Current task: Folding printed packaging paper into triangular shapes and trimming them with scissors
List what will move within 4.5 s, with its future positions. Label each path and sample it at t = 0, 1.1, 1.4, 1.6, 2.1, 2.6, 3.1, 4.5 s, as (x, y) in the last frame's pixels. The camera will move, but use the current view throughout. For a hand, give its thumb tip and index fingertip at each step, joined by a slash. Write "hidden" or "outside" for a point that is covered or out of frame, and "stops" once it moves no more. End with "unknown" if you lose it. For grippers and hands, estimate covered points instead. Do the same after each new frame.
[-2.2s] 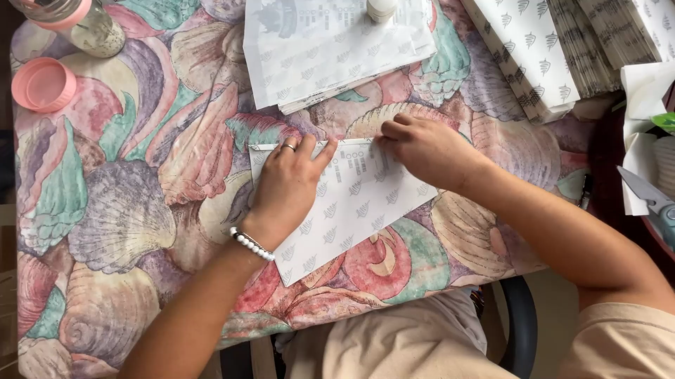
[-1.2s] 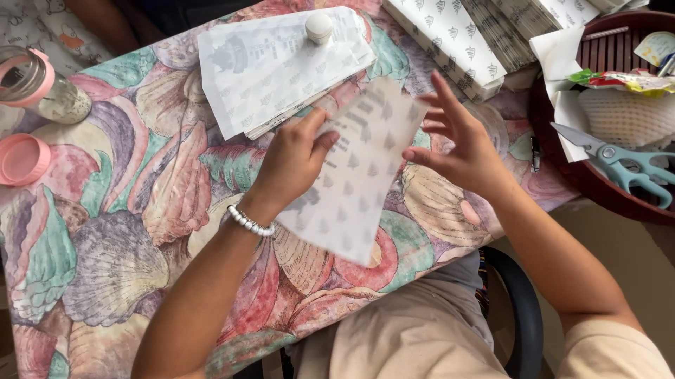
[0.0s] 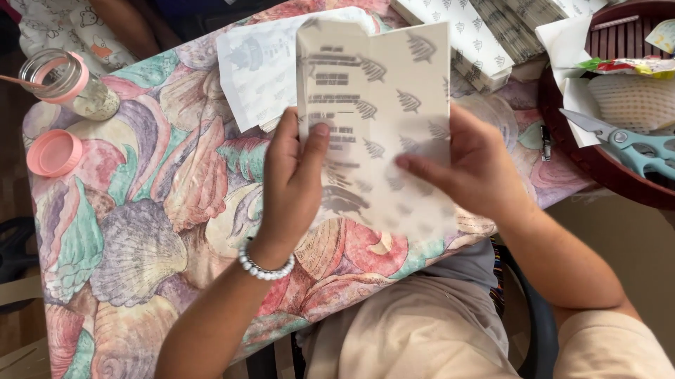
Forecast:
printed white packaging paper: (374, 132) (399, 175) (374, 155) (364, 146) (368, 139) stops
left hand: (322, 128)/(332, 121) (312, 171)/(315, 161) (288, 160)/(291, 157) (280, 162)/(280, 158) (284, 162)/(285, 143) (282, 163)/(284, 141) (287, 168)/(292, 149) (286, 163)/(289, 158)
right hand: (404, 165)/(406, 124) (368, 146)/(330, 117) (435, 72)/(428, 50) (417, 105)/(418, 70) (410, 115)/(412, 72) (405, 119)/(407, 78) (408, 118)/(408, 75) (407, 117)/(411, 82)

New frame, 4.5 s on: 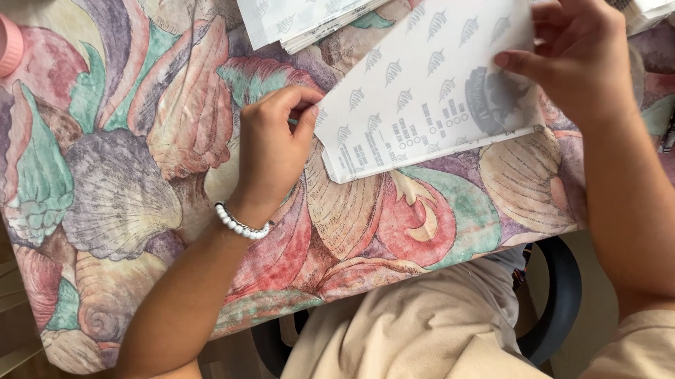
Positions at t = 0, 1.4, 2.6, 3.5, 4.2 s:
printed white packaging paper: (438, 95) (459, 116) (448, 120) (465, 109) (437, 121)
left hand: (316, 109)/(323, 103) (350, 177)/(352, 173) (337, 185)/(357, 166) (330, 186)/(349, 177) (317, 187)/(380, 166)
right hand: (498, 62)/(525, 3) (393, 181)/(380, 170) (465, 159)/(452, 149) (389, 167)/(364, 130) (510, 57)/(511, 46)

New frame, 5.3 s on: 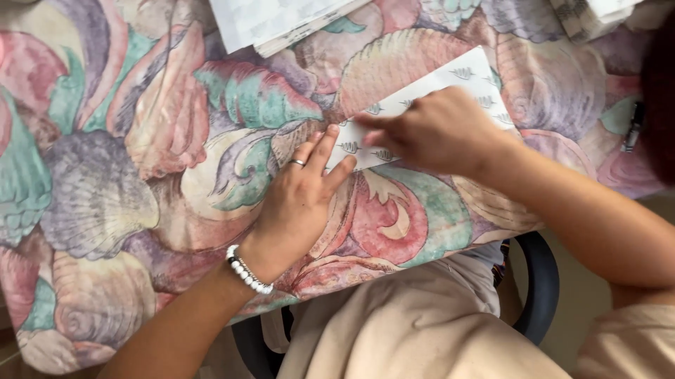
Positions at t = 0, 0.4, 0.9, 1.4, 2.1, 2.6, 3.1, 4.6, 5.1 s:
printed white packaging paper: (417, 105) (410, 120) (387, 133) (440, 116) (444, 114) outside hidden outside outside
printed white packaging paper: (274, 16) (274, 16) (274, 16) (274, 16) (274, 16) (274, 16) (274, 16) outside outside
left hand: (315, 180)/(353, 155) (308, 185)/(322, 145) (344, 198)/(349, 158) (388, 133)/(382, 117) (405, 122)/(394, 102) outside/(440, 18) outside (270, 15)/(279, 13) (281, 40)/(265, 19)
right hand: (369, 145)/(364, 120) (465, 68)/(478, 68) (389, 118)/(391, 101) (511, 91)/(506, 61) (528, 125)/(520, 98) outside unknown

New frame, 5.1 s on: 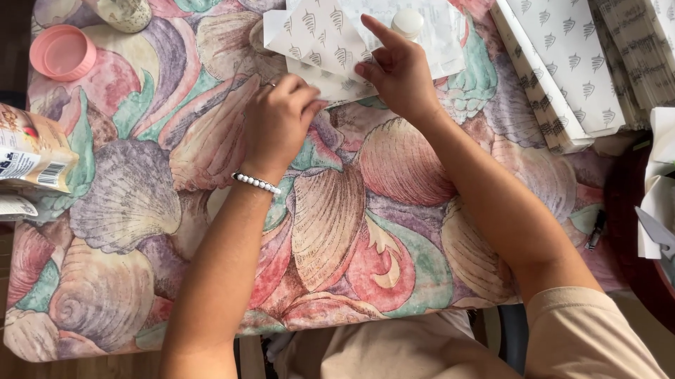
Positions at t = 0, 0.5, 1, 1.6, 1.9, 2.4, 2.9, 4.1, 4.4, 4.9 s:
printed white packaging paper: (337, 47) (343, 41) (342, 38) (291, 92) (295, 117) (292, 78) (305, 116) (307, 138) (298, 109) (332, 119)
left hand: (324, 104)/(316, 87) (325, 89)/(323, 86) (334, 74)/(327, 73) (222, 20)/(267, 38) (249, 81)/(255, 80) (246, 101)/(231, 71) (248, 114)/(225, 112) (237, 127)/(240, 114) (233, 107)/(230, 94) (266, 129)/(255, 100)
right hand: (358, 67)/(364, 16) (357, 66)/(368, 11) (353, 68)/(368, 37) (319, 138)/(307, 110) (356, 63)/(349, 52) (405, 92)/outside (558, 242)/(535, 262) (566, 119)/(633, 104) (564, 101)/(647, 79) (419, 113)/(433, 61)

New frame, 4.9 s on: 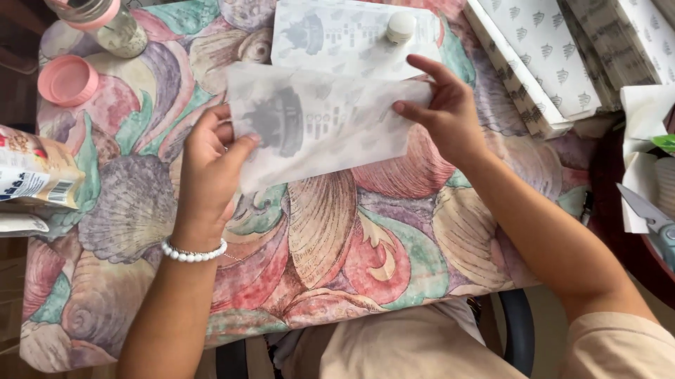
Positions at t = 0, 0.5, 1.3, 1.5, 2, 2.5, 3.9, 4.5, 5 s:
printed white packaging paper: (316, 121) (321, 121) (316, 105) (317, 110) (313, 104) stops
left hand: (254, 134)/(242, 108) (262, 132)/(260, 114) (254, 130)/(244, 108) (247, 128)/(237, 125) (236, 123)/(235, 122) (232, 124)/(235, 138) (228, 125)/(233, 134) (227, 125)/(235, 137) (229, 127)/(239, 130)
right hand: (397, 109)/(406, 61) (401, 113)/(418, 54) (391, 119)/(419, 65) (389, 121)/(418, 65) (388, 124)/(401, 85) (385, 125)/(402, 91) (394, 116)/(424, 66) (391, 117)/(420, 68) (400, 74)/(410, 50)

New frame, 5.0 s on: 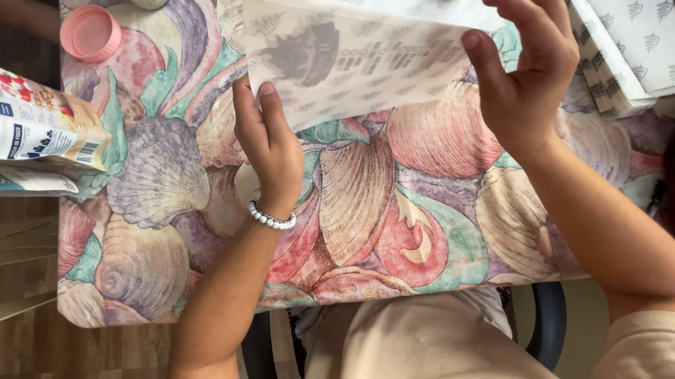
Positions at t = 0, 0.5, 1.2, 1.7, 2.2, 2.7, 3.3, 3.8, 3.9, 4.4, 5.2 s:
printed white packaging paper: (353, 61) (345, 62) (339, 64) (412, 191) (386, 192) (385, 185) (381, 182) (380, 185) (382, 186) (400, 181) (399, 186)
left hand: (262, 89)/(271, 92) (259, 90)/(271, 101) (259, 92)/(271, 106) (279, 144)/(271, 113) (316, 136)/(317, 134) (315, 119)/(316, 127) (319, 127)/(318, 134) (287, 129)/(291, 127) (280, 129)/(295, 116) (325, 148)/(340, 123) (323, 157)/(352, 124)
right hand: (466, 28)/outside (385, 8)/(386, 9) (388, 12)/(384, 22) (381, 118)/(384, 129) (369, 122)/(374, 124) (381, 121)/(382, 122) (377, 127)/(379, 128) (380, 131)/(363, 128) (379, 131)/(362, 128) (442, 104)/(408, 118) (439, 123)/(397, 119)

